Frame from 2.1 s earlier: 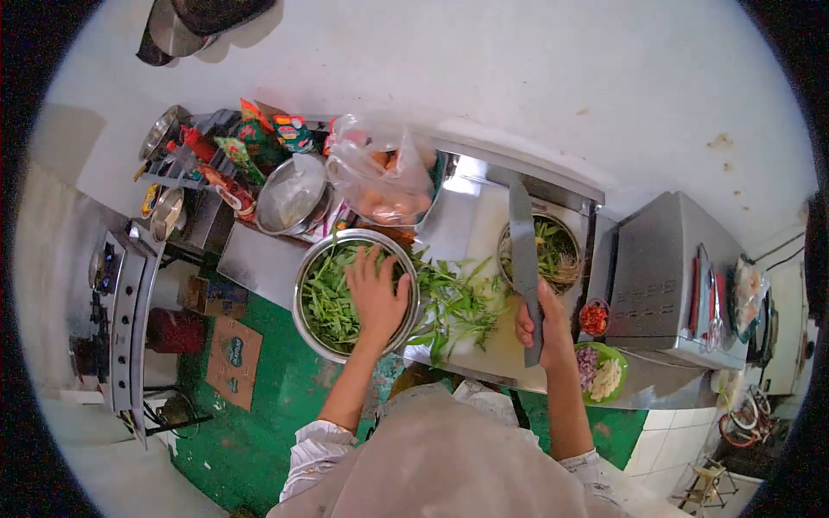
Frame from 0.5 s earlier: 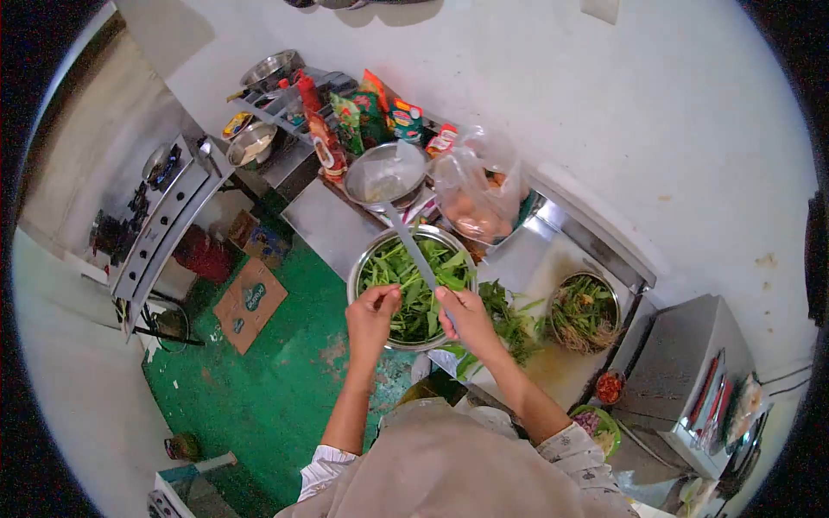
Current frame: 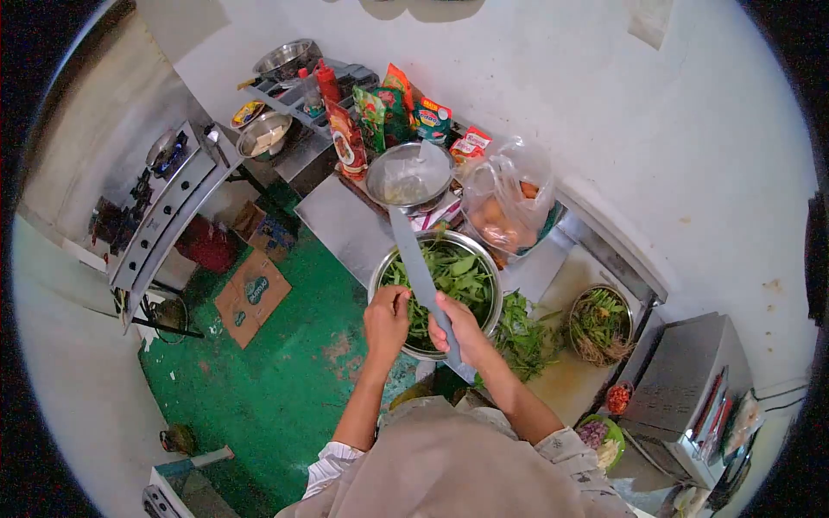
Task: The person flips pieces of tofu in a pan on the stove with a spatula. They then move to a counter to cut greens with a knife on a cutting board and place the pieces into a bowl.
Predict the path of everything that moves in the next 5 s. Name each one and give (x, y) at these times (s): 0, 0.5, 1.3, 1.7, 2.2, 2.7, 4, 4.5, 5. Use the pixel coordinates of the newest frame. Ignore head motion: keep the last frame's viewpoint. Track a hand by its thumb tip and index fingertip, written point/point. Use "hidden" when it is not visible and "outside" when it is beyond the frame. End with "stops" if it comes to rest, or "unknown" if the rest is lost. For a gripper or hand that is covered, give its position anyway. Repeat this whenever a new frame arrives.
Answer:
grey kitchen knife: (425, 287) (427, 281) (634, 343) (641, 349) (629, 341) (598, 339) (460, 285) (465, 265) (473, 257)
water spinach sprig: hidden hidden hidden (501, 352) (516, 357) (542, 344) (465, 324) (446, 314) (429, 305)
left hand: (404, 290)/(402, 289) (397, 288)/(396, 280) (517, 333)/(523, 327) (520, 326)/(528, 318) (532, 324)/(538, 316) (559, 310)/(558, 305) (431, 300)/(439, 301) (411, 303)/(410, 301) (406, 298)/(410, 294)
right hand: (441, 290)/(425, 296) (440, 284)/(435, 271) (640, 356)/(622, 369) (647, 359)/(632, 368) (634, 356)/(621, 362) (605, 356)/(594, 344) (478, 309)/(478, 334) (473, 286)/(466, 286) (441, 293)/(457, 281)

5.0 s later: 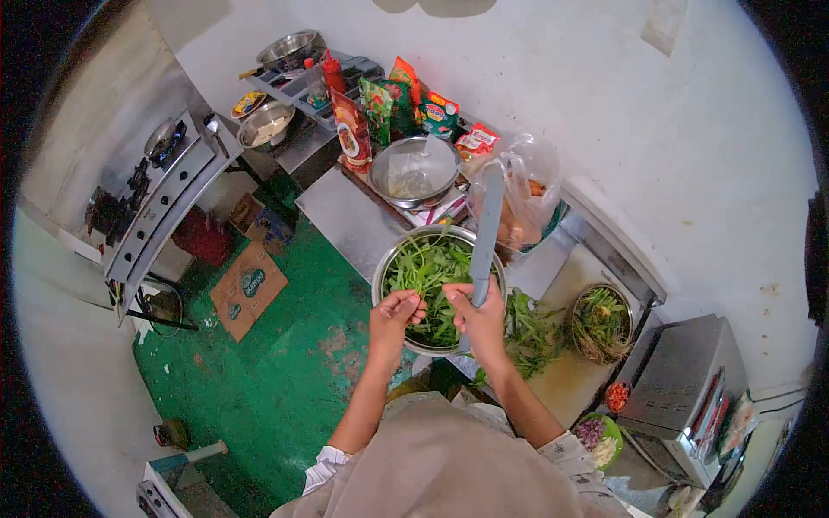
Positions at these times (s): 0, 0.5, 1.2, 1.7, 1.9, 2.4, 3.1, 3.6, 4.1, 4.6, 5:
grey kitchen knife: (483, 253) (487, 245) (522, 257) (526, 260) (561, 276) (646, 324) (476, 289) (434, 275) (450, 294) (617, 326) (623, 349)
water spinach sprig: (438, 300) (445, 286) (463, 283) (478, 288) (454, 295) (459, 291) (460, 295) (440, 299) hidden hidden hidden
left hand: (414, 293)/(417, 289) (425, 292)/(424, 288) (434, 286)/(432, 283) (453, 292)/(450, 289) (442, 281)/(442, 280) (445, 282)/(444, 278) (447, 284)/(446, 280) (424, 287)/(422, 286) (421, 284)/(419, 277) (517, 332)/(523, 325) (510, 330)/(522, 304)
right hand: (450, 288)/(466, 276) (445, 282)/(471, 262) (472, 277)/(495, 269) (480, 282)/(503, 263) (518, 293)/(537, 279) (628, 320)/(661, 320) (500, 305)/(480, 321) (440, 299)/(440, 287) (469, 293)/(448, 301) (627, 334)/(612, 333) (632, 358)/(617, 356)

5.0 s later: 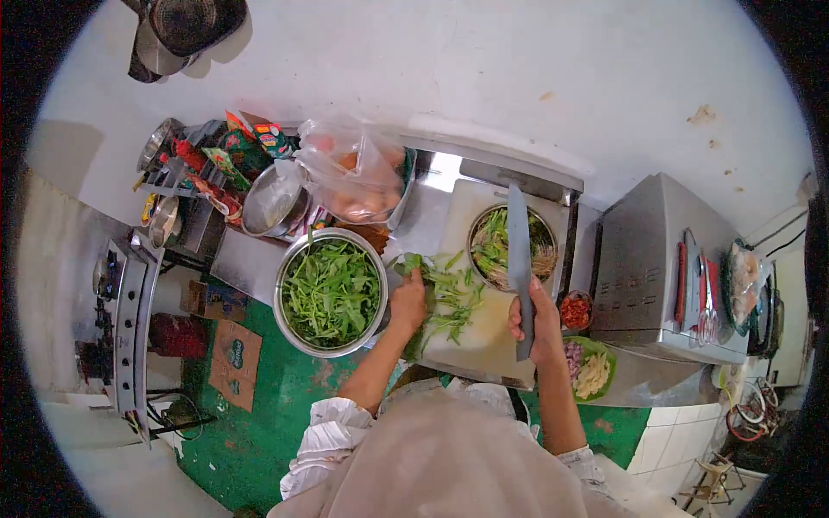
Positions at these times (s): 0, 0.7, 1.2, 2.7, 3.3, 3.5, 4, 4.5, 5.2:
grey kitchen knife: (521, 269) (465, 280) (347, 282) (303, 279) (438, 218) (517, 237) (560, 265) (539, 255) (525, 262)
water spinach sprig: (414, 269) (406, 278) (367, 287) (297, 297) hidden hidden hidden hidden hidden
water spinach sprig: hidden hidden hidden hidden hidden (405, 270) (415, 264) (377, 255) hidden
left hand: (416, 297)/(415, 268) (384, 280)/(383, 271) (309, 306)/(313, 296) (278, 305)/(278, 300) (342, 294)/(342, 287) (419, 305)/(423, 292) (422, 277)/(426, 263) (369, 264)/(362, 260) (410, 287)/(410, 276)
right hand: (536, 276)/(520, 280) (485, 293)/(469, 283) (371, 289)/(366, 317) (308, 280)/(314, 268) (438, 236)/(452, 210) (516, 252)/(526, 235) (559, 282)/(568, 260) (542, 272)/(546, 255) (526, 279)/(532, 262)

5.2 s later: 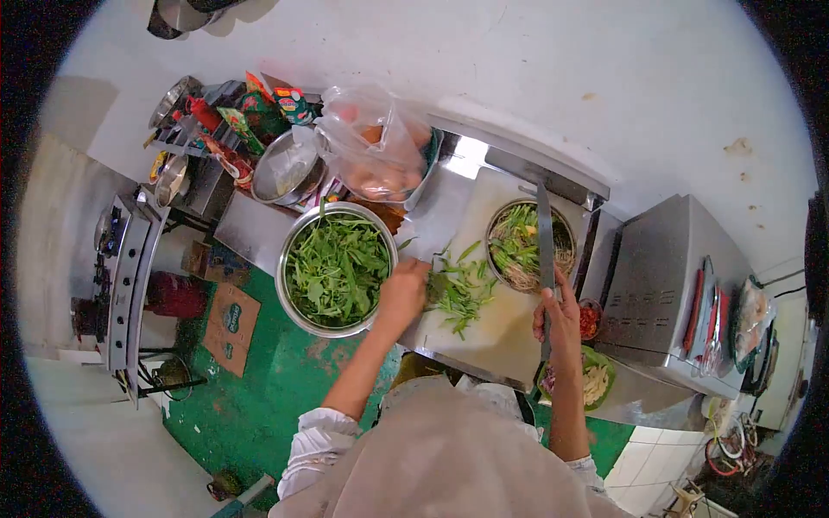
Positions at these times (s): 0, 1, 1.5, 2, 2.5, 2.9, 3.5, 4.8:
grey kitchen knife: (547, 265) (539, 268) (548, 275) (542, 276) (460, 298) (340, 266) (321, 294) (514, 183)
water spinach sprig: hidden (426, 294) (427, 292) (449, 276) (427, 276) (353, 294) hidden hidden
left hand: (422, 274)/(424, 263) (402, 292)/(404, 281) (451, 312)/(452, 307) (444, 261)/(445, 251) (412, 273)/(411, 268) (338, 292)/(338, 287) (316, 294)/(300, 268) (439, 297)/(444, 285)
right hand: (546, 284)/(553, 266) (539, 283)/(545, 265) (547, 294)/(553, 276) (540, 296)/(549, 274) (488, 315)/(467, 316) (368, 299)/(365, 273) (343, 288)/(327, 301) (518, 201)/(517, 166)

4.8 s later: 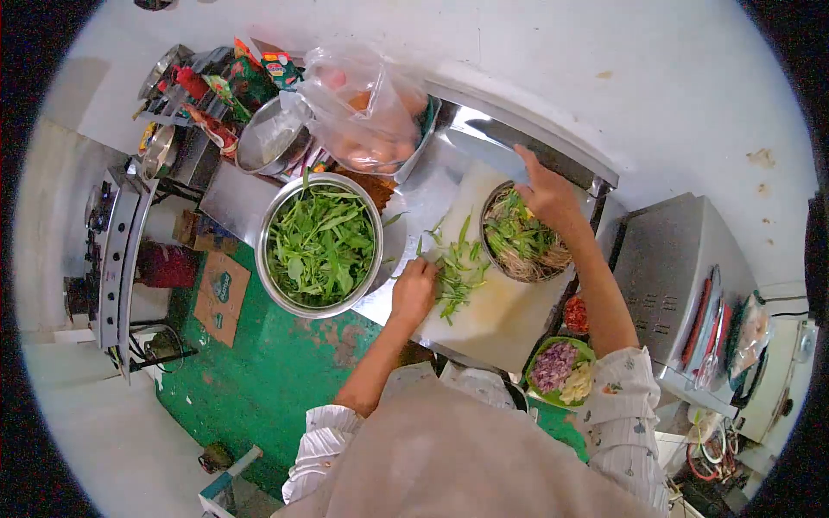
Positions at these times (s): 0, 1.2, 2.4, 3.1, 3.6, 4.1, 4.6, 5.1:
grey kitchen knife: (516, 162) (510, 245) (475, 223) (448, 270) (345, 254) (292, 266) (475, 172) (474, 158)
water spinach sprig: (427, 256) (443, 253) (420, 265) (415, 255) (362, 261) hidden hidden hidden
left hand: (427, 280)/(433, 267) (438, 254)/(437, 248) (418, 269)/(422, 263) (407, 255)/(410, 253) (326, 265)/(334, 258) (278, 258)/(277, 262) (341, 237)/(319, 204) (336, 235)/(315, 213)
right hand: (520, 181)/(520, 143) (529, 276)/(523, 254) (461, 264)/(486, 217) (478, 295)/(458, 267) (363, 270)/(357, 292) (305, 256)/(298, 288) (477, 189)/(500, 170) (491, 173)/(496, 128)

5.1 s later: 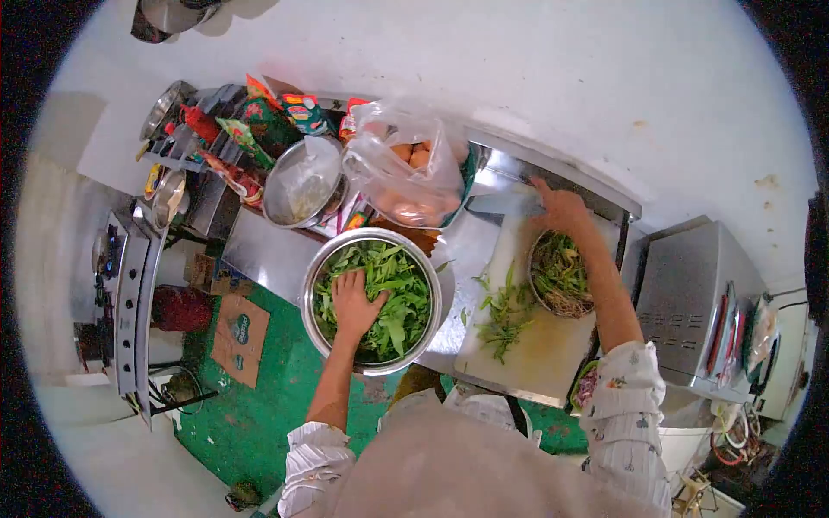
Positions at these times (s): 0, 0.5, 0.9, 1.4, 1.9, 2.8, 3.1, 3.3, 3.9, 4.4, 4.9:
small steel bowl of vegetable scraps: (566, 273) (566, 273) (566, 273) (566, 273) (566, 273) (473, 387) (432, 430) (417, 431) (435, 407) stops
pile of green stem trimmings: (504, 315) (504, 315) (504, 315) (504, 315) (504, 315) (504, 315) (504, 315) (485, 331) (465, 362) (472, 361) (431, 412)
left hand: (385, 289)/(361, 268) (386, 288)/(360, 268) (378, 285)/(356, 266) (368, 302)/(353, 291) (448, 362)/(445, 354) (429, 402)/(434, 383) (388, 442)/(404, 422) (378, 441)/(395, 425) (397, 410)/(405, 400) stops
right hand: (534, 219)/(536, 174) (544, 208)/(545, 178) (455, 270)/(450, 259) (478, 295)/(473, 284) (599, 279)/(617, 267) (527, 366)/(524, 354) (517, 273)/(518, 252) (489, 312)/(487, 290) (457, 356)/(461, 333) (470, 347)/(466, 339) (432, 405)/(428, 395)

